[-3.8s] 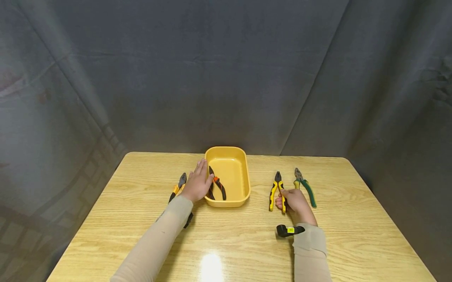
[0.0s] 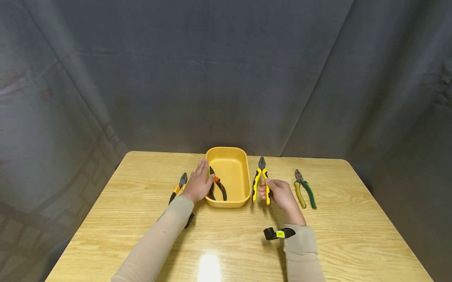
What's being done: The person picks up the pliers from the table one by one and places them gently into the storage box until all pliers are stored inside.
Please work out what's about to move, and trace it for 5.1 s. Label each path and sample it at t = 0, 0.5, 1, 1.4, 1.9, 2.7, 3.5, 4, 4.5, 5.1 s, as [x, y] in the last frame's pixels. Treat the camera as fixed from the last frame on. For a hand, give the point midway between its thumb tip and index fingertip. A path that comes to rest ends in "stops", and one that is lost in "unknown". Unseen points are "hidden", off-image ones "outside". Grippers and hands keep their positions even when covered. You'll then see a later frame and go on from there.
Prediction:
yellow and black pliers: [261, 175] [255, 175] [251, 175] [248, 175] [242, 169] [235, 166] [231, 169] [230, 170] [228, 172] [226, 174]
right hand: [267, 183] [261, 182] [257, 182] [253, 183] [247, 176] [239, 174] [237, 177] [237, 179] [236, 181] [234, 183]

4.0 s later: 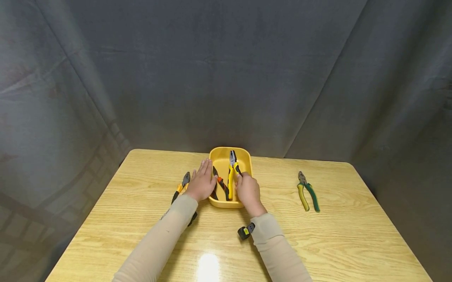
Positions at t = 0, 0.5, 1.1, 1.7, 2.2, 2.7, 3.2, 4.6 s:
yellow and black pliers: [233, 171] [231, 172] [229, 174] [228, 178] stops
right hand: [240, 179] [239, 182] [237, 184] [236, 186] stops

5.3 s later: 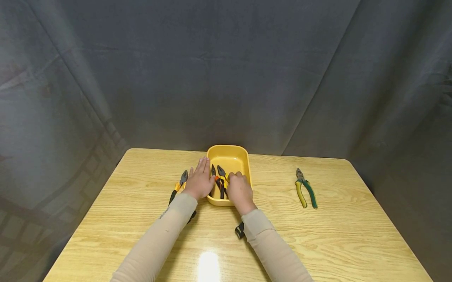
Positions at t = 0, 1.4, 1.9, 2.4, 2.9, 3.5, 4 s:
right hand: [232, 183] [229, 180] [232, 182] [238, 183] [249, 179] [264, 178] [272, 178]

